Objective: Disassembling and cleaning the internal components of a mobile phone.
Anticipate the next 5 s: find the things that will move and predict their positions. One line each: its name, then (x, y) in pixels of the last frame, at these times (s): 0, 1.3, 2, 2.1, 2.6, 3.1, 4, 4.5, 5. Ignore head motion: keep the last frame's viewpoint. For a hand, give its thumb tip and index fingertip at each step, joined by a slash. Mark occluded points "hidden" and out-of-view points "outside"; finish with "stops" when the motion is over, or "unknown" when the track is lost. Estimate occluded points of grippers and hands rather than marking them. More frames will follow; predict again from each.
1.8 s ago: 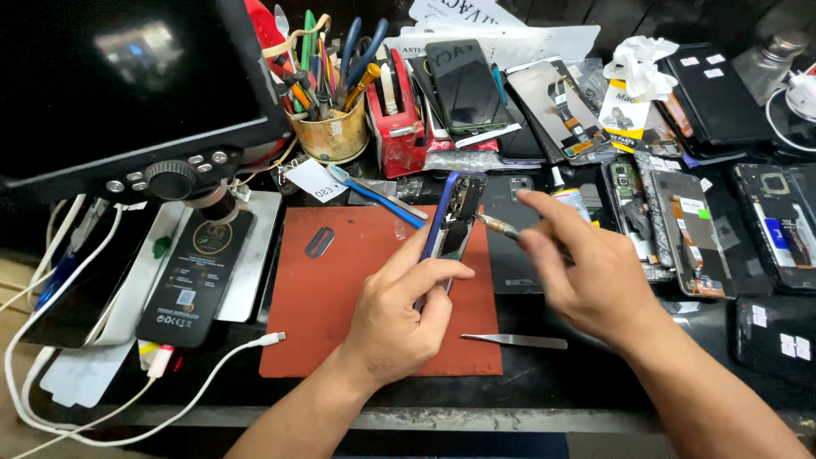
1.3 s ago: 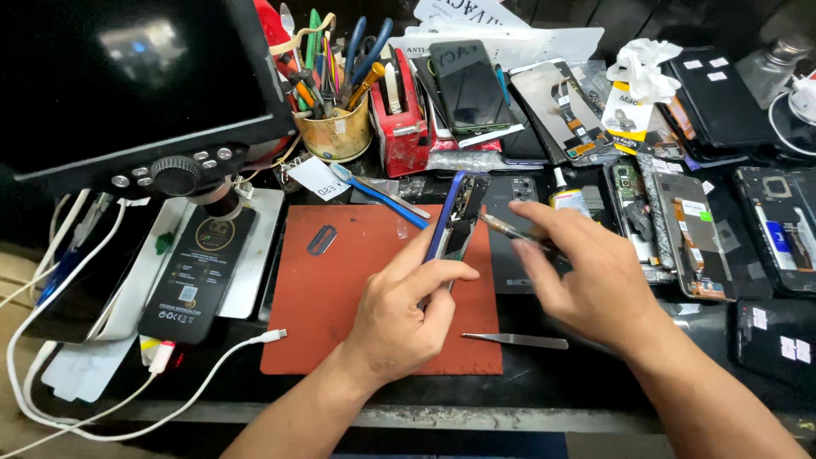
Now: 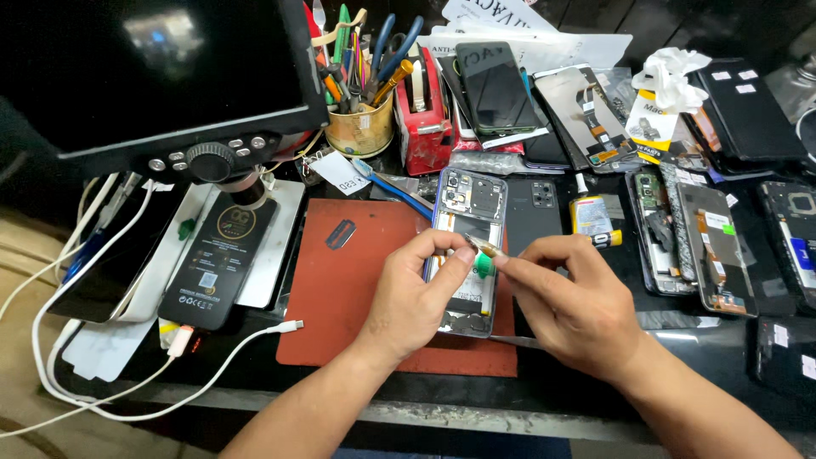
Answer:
opened purple smartphone: (464, 252) (471, 233) (481, 237) (482, 237) (482, 237) (485, 236) (473, 245) stops
slim metal-handled scraper blade tool: (518, 268) (540, 249) (542, 249) (542, 247) (543, 247) (544, 245) (541, 245) (524, 262) (528, 265)
left hand: (467, 254)/(470, 255) (451, 274)/(490, 265) (460, 289)/(501, 276) (459, 288)/(501, 275) (459, 287)/(504, 276) (461, 289)/(504, 280) (458, 263)/(489, 251) (472, 257)/(473, 251) (469, 255)/(472, 255)
right hand: (514, 275)/(501, 257) (544, 259)/(539, 249) (559, 254)/(549, 224) (551, 258)/(558, 207) (553, 255)/(552, 208) (557, 248)/(554, 198) (560, 249)/(537, 232) (538, 263)/(516, 244) (536, 275)/(522, 249)

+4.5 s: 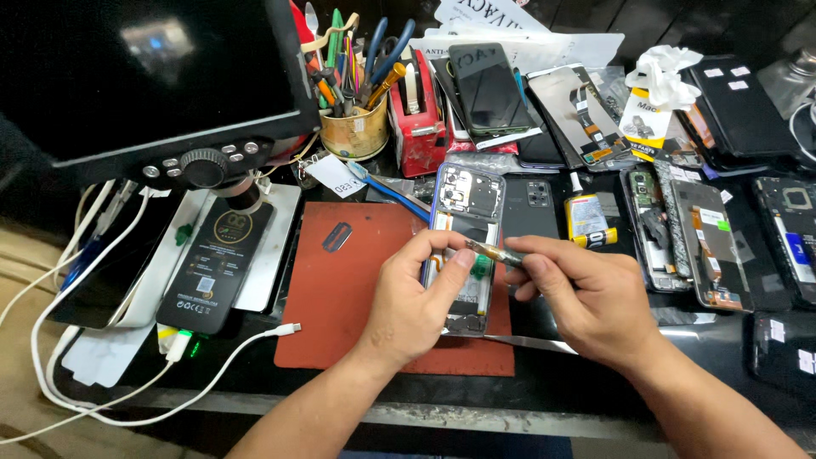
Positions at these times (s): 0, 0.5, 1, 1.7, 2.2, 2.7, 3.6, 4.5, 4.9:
opened purple smartphone: (464, 250) (462, 249) (456, 245) (455, 244) (470, 236) (474, 237) (482, 237) (480, 236) (468, 249)
slim metal-handled scraper blade tool: (518, 261) (522, 264) (528, 271) (534, 268) (536, 252) (532, 249) (545, 250) (541, 251) (534, 261)
left hand: (466, 257)/(467, 251) (463, 255)/(466, 255) (460, 253)/(468, 250) (447, 256)/(467, 246) (457, 279)/(488, 277) (457, 283)/(489, 279) (467, 295)/(505, 284) (467, 293)/(499, 285) (459, 264)/(482, 254)
right hand: (531, 262)/(510, 243) (530, 274)/(516, 249) (531, 278)/(525, 261) (536, 276)/(534, 261) (539, 261)/(539, 256) (538, 261)/(537, 253) (543, 267)/(555, 206) (552, 253)/(548, 210) (547, 264)/(538, 232)

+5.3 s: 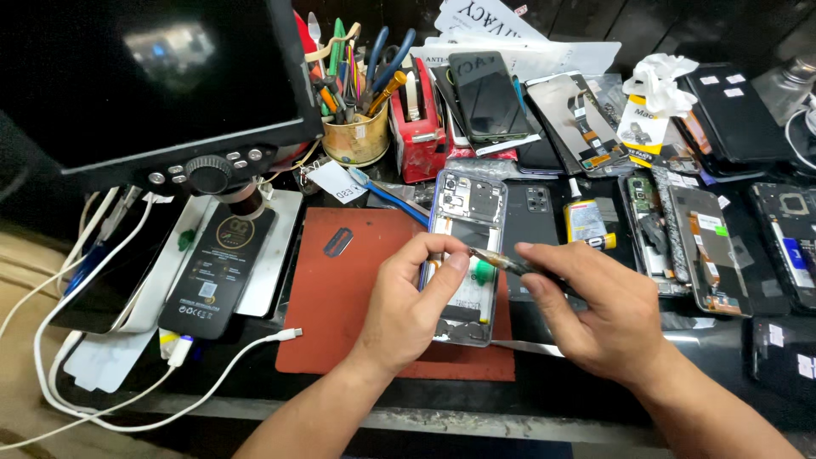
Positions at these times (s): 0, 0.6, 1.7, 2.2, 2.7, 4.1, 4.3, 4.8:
opened purple smartphone: (464, 256) (459, 253) (458, 251) (455, 248) (454, 248) (413, 217) (418, 215) (420, 215)
slim metal-handled scraper blade tool: (524, 269) (520, 272) (514, 273) (523, 276) (521, 279) (510, 296) stops
left hand: (459, 257)/(467, 256) (458, 258)/(461, 264) (455, 257)/(461, 257) (458, 255)/(467, 256) (458, 255)/(466, 257) (397, 244)/(385, 182) (402, 247)/(395, 182) (398, 249)/(394, 184)
right hand: (531, 281)/(522, 252) (526, 287)/(516, 256) (511, 284)/(507, 263) (529, 283)/(526, 270) (525, 287)/(521, 276) (508, 307)/(503, 281) (502, 303)/(495, 279) (497, 310)/(487, 261)

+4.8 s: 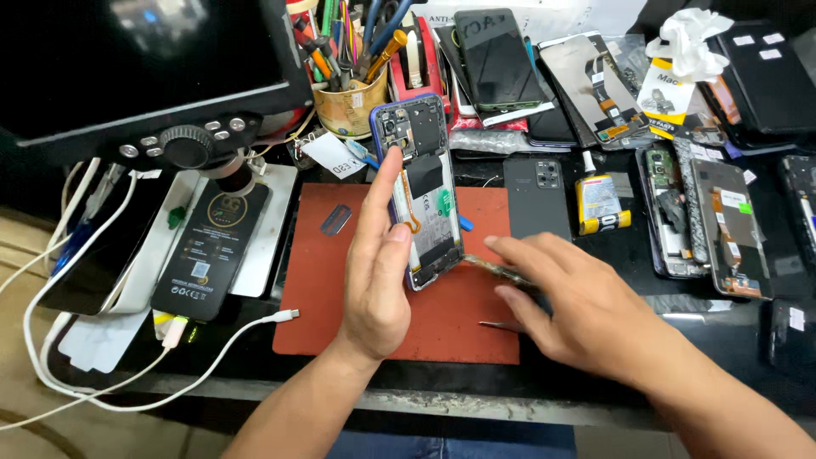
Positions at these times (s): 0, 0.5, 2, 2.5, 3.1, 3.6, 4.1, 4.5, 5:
opened purple smartphone: (422, 193) (423, 191) (463, 232) stops
slim metal-handled scraper blade tool: (513, 277) (510, 276) (531, 263) stops
left hand: (398, 229)/(394, 158) (401, 234)/(401, 163) (463, 242)/(473, 242) stops
right hand: (503, 293)/(493, 242) (507, 279)/(491, 245) (526, 275)/(525, 255) (524, 279)/(520, 257) (529, 279)/(526, 261) stops

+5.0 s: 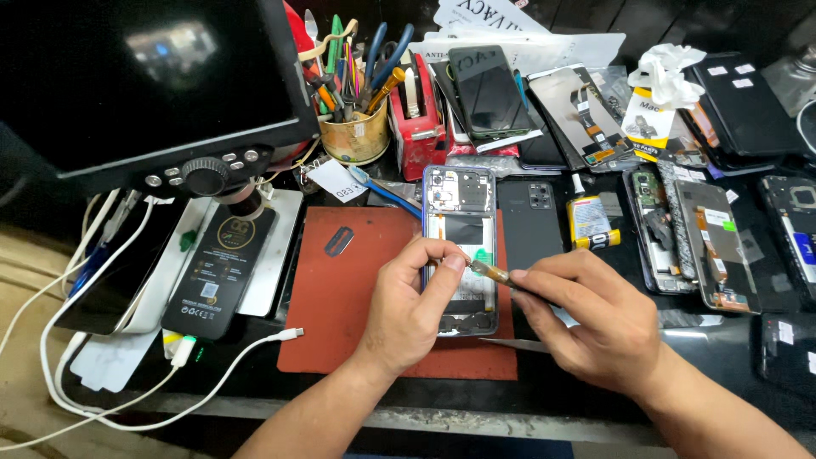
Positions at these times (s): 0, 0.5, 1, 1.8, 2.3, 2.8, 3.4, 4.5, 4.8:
slim metal-handled scraper blade tool: (522, 284) (534, 277) (536, 222) (536, 217) (538, 217) (538, 216) (541, 218) (503, 272) (502, 269)
left hand: (456, 259)/(463, 264) (447, 261)/(466, 255) (446, 284)/(479, 283) (453, 290)/(483, 293) (454, 293)/(486, 293) (453, 295)/(488, 291) (456, 292)/(493, 289) (444, 252)/(448, 258) (439, 253)/(445, 259)
right hand: (523, 296)/(518, 275) (538, 291)/(536, 266) (537, 224)/(540, 203) (536, 224)/(538, 191) (549, 211)/(532, 177) (541, 222)/(528, 177) (534, 225)/(522, 177) (504, 283)/(487, 266) (500, 279)/(492, 260)

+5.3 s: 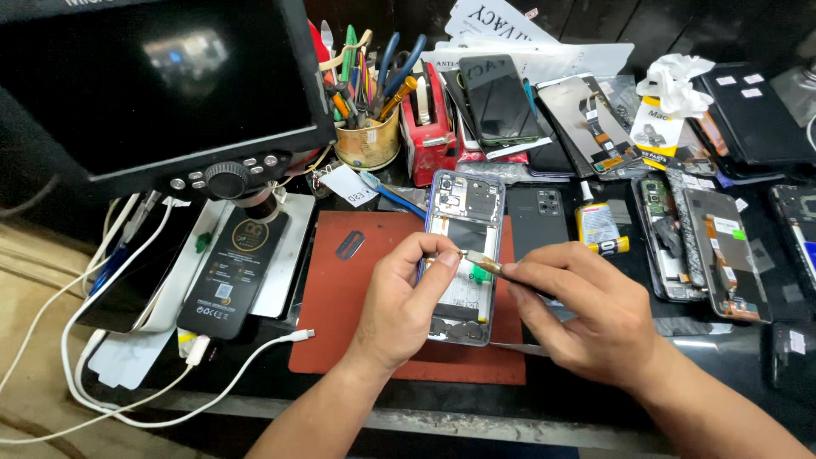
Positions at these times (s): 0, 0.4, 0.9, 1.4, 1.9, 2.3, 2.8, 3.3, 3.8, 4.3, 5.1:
opened purple smartphone: (462, 258) (457, 255) (439, 246) (434, 245) (466, 262) (478, 261) (482, 255) (482, 255) (482, 255) (477, 268) (461, 261)
slim metal-handled scraper blade tool: (515, 277) (521, 273) (512, 276) (500, 282) (545, 252) (546, 245) (550, 240) (552, 242) (549, 238) (542, 240) (519, 271)
left hand: (451, 256)/(457, 263) (449, 252)/(457, 252) (422, 253)/(423, 229) (415, 251)/(413, 225) (448, 280)/(444, 246) (461, 291)/(455, 251) (467, 298)/(470, 254) (467, 300)/(474, 244) (466, 300)/(474, 236) (460, 293)/(472, 236) (455, 255)/(461, 263)
right hand: (516, 285)/(507, 270) (519, 283)/(514, 265) (516, 283)/(500, 273) (498, 315)/(484, 288) (545, 261)/(545, 246) (547, 254)/(543, 239) (557, 249)/(551, 218) (553, 257)/(541, 197) (556, 238)/(543, 196) (551, 242)/(534, 215) (514, 284)/(508, 262)

